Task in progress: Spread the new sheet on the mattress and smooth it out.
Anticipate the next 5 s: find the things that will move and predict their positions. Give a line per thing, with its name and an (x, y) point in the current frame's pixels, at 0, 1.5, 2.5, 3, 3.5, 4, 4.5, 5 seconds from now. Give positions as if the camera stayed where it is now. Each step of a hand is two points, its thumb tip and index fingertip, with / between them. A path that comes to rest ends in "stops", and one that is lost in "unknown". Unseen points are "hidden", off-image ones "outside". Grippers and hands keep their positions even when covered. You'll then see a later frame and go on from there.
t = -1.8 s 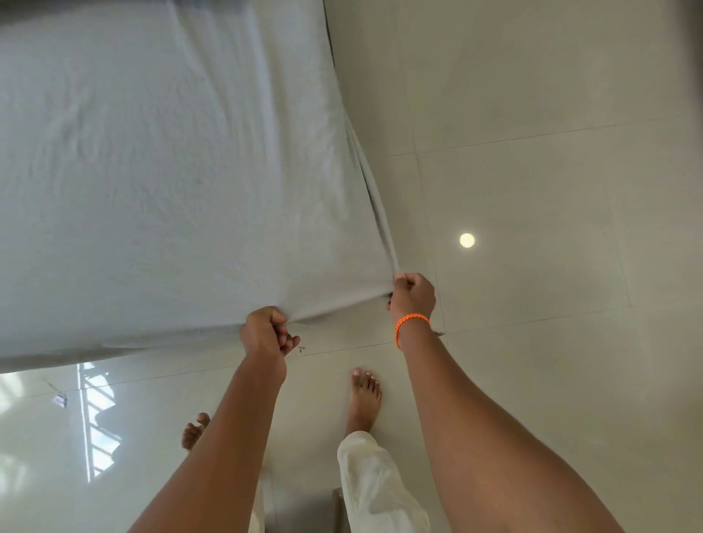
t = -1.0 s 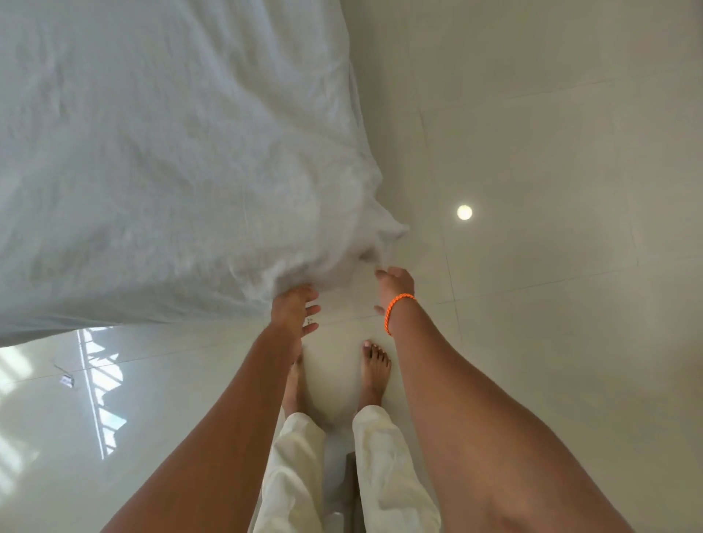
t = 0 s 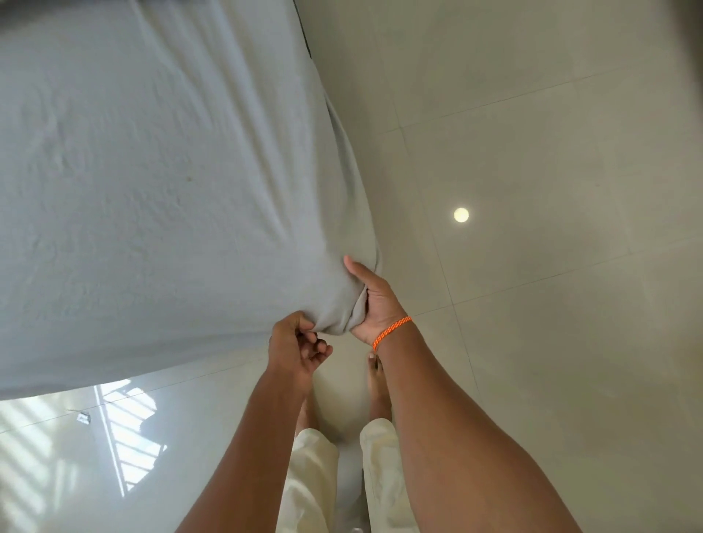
light grey bed sheet: (176, 187) (164, 160) (178, 82) (193, 88) (188, 98) (169, 136) (176, 192) (209, 220)
left hand: (312, 331)/(310, 336) (347, 297)/(359, 294) (329, 108)/(320, 108) (333, 131)/(326, 131) (341, 144)/(338, 147) (358, 227)/(363, 236) (313, 322)/(326, 315) (308, 312)/(311, 302)
right hand: (340, 262)/(322, 261) (388, 292)/(385, 291) (324, 127)/(317, 129) unknown

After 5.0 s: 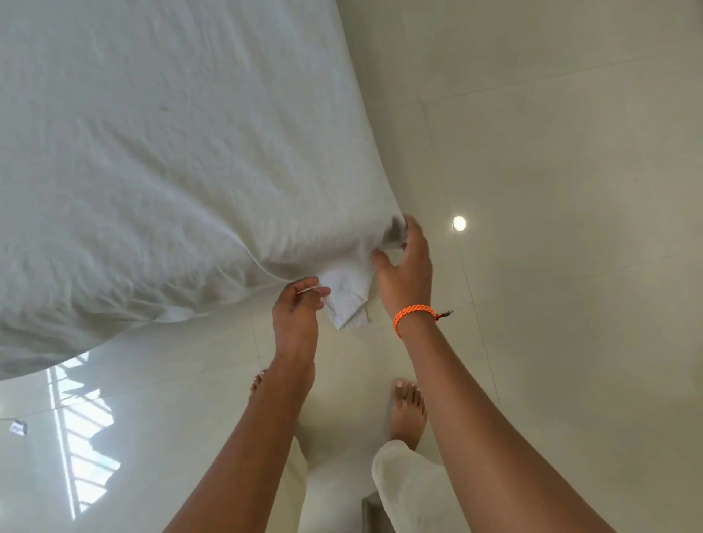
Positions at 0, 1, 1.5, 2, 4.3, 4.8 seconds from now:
light grey bed sheet: (187, 159) (147, 157) (139, 159) (136, 163) (144, 173) (142, 170)
left hand: (313, 296)/(317, 283) (297, 281)/(293, 267) (302, 292)/(296, 269) (281, 282)/(288, 273) (264, 281)/(266, 260) (266, 276)/(265, 260)
right hand: (376, 249)/(403, 218) (436, 199)/(383, 200) (395, 215)/(367, 202) (417, 249)/(410, 244) (354, 255)/(338, 254) (367, 222)/(346, 215)

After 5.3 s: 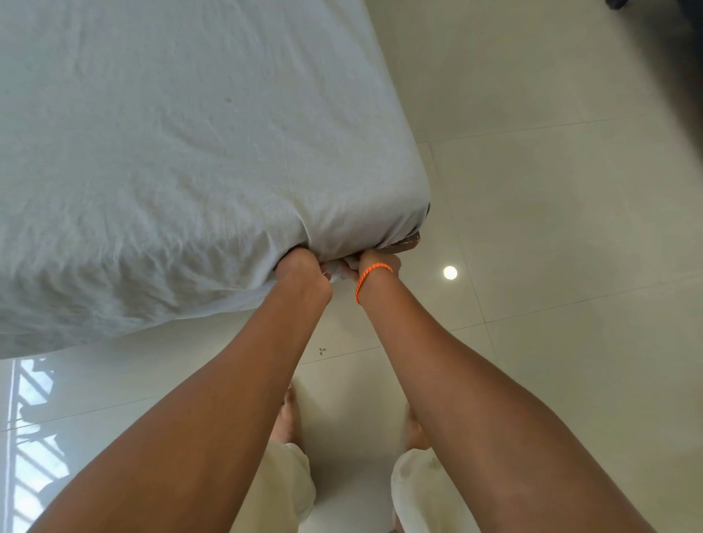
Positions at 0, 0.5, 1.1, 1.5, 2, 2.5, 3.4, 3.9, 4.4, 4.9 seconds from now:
light grey bed sheet: (198, 154) (214, 158) (183, 159) (143, 146) (149, 149) (151, 152) (130, 152) (101, 167) (83, 179) (83, 174)
left hand: (299, 248)/(304, 244) (298, 257)/(296, 257) (299, 286)/(311, 285) (277, 262)/(272, 268) (254, 286)/(259, 295) (259, 282)/(279, 286) (222, 285)/(225, 290) (121, 298)/(138, 296) (157, 297)/(158, 269) (157, 289)/(174, 289)
right hand: (353, 261)/(354, 253) (389, 229)/(356, 217) (371, 252)/(369, 253) (356, 248)/(358, 252) (397, 243)/(401, 241) (368, 260)/(357, 260) (332, 261)/(327, 264) (261, 276)/(254, 274) (289, 249)/(248, 225) (259, 264)/(216, 275)

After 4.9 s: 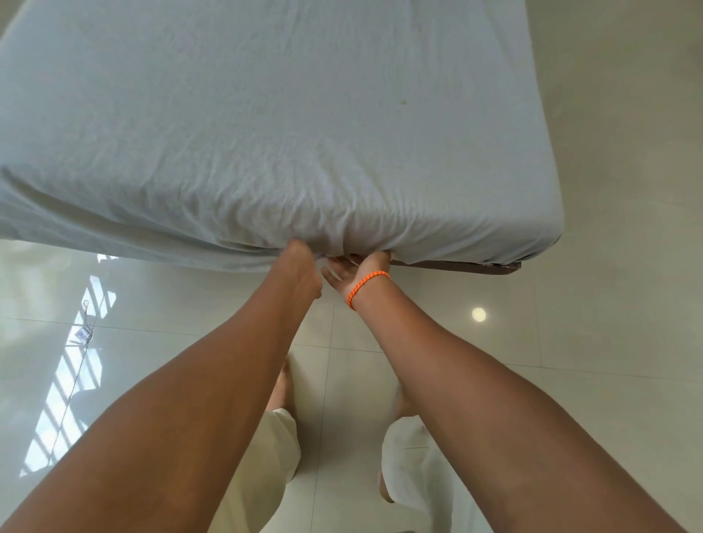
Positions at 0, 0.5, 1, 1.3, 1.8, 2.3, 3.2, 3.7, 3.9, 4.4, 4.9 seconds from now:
light grey bed sheet: (280, 132) (282, 134) (280, 135) (282, 126) (285, 130) (283, 134) (265, 129) (267, 129) (257, 127) (204, 116) (188, 97)
left hand: (301, 242)/(308, 246) (261, 229)/(282, 216) (267, 232)/(277, 230) (239, 335)/(252, 328) (186, 247)/(184, 240) (177, 263)/(180, 258) (178, 224)/(178, 219) (144, 236)/(150, 234) (86, 231)/(85, 232) (68, 235)/(75, 239) (25, 203)/(53, 203)
right hand: (383, 247)/(341, 245) (375, 235)/(330, 221) (354, 244)/(330, 240) (281, 245)/(271, 245) (240, 247)/(242, 246) (250, 268)/(248, 263) (200, 235)/(203, 228) (202, 244)/(191, 242) (131, 233)/(125, 232) (89, 242)/(82, 242) (128, 220)/(109, 219)

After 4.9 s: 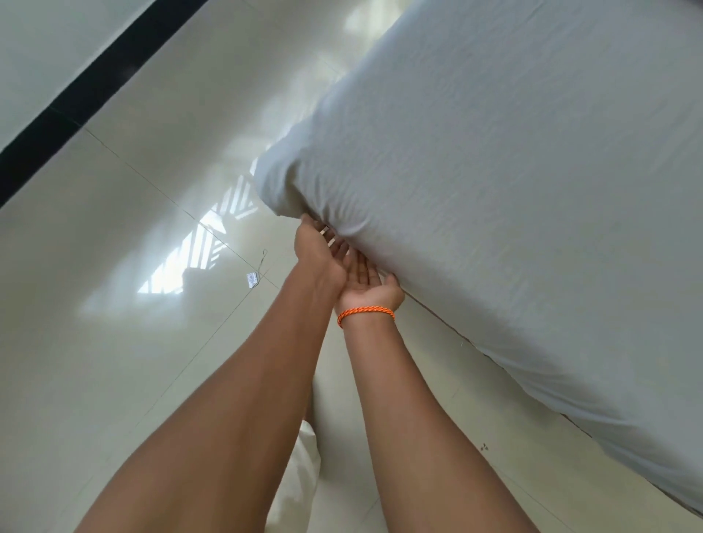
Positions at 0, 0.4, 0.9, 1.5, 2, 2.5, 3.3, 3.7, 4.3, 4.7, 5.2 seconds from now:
light grey bed sheet: (527, 198) (544, 183) (514, 63) (455, 49) (459, 46) (464, 42) (477, 16) outside (522, 19) outside (515, 15)
left hand: (317, 212)/(335, 219) (310, 206)/(323, 211) (249, 124)/(263, 146) (242, 186)/(222, 171) (268, 171)/(298, 173) (297, 175)/(320, 182) (229, 167)/(242, 153) (299, 71)/(314, 60) (354, 92)/(348, 98) (357, 84)/(360, 104) (336, 97)/(348, 111)
right hand: (383, 266)/(365, 250) (382, 263)/(360, 249) (286, 120)/(268, 125) (281, 131)/(255, 151) (287, 154)/(304, 170) (315, 148)/(329, 155) (307, 54)/(295, 72) (349, 32)/(350, 51) (378, 56)/(366, 70) (368, 40)/(370, 53) (377, 55)/(367, 69)

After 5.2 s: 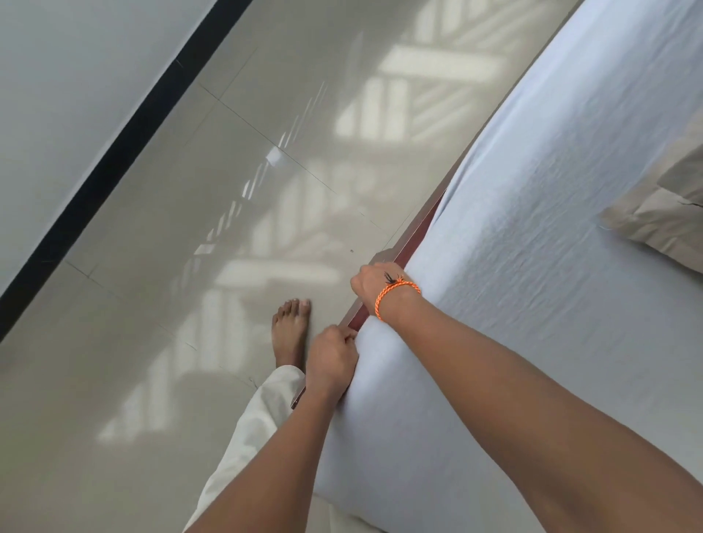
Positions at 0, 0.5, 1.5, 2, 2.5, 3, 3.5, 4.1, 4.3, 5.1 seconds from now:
light grey bed sheet: (516, 286) (557, 321) (591, 153) (581, 156) (613, 167) (635, 375) (605, 419) (658, 499) (676, 505) outside
left hand: (340, 340)/(352, 350) (349, 330)/(347, 335) (402, 234)/(402, 218) (405, 220)/(407, 202) (490, 138)/(478, 148) (544, 290)/(568, 255) (598, 510)/(626, 482) outside outside outside
right hand: (379, 290)/(369, 287) (374, 276)/(370, 278) (502, 132)/(496, 134) (496, 138)/(488, 140) (530, 93)/(522, 85) (582, 271)/(606, 248) (638, 501)/(674, 493) outside outside outside

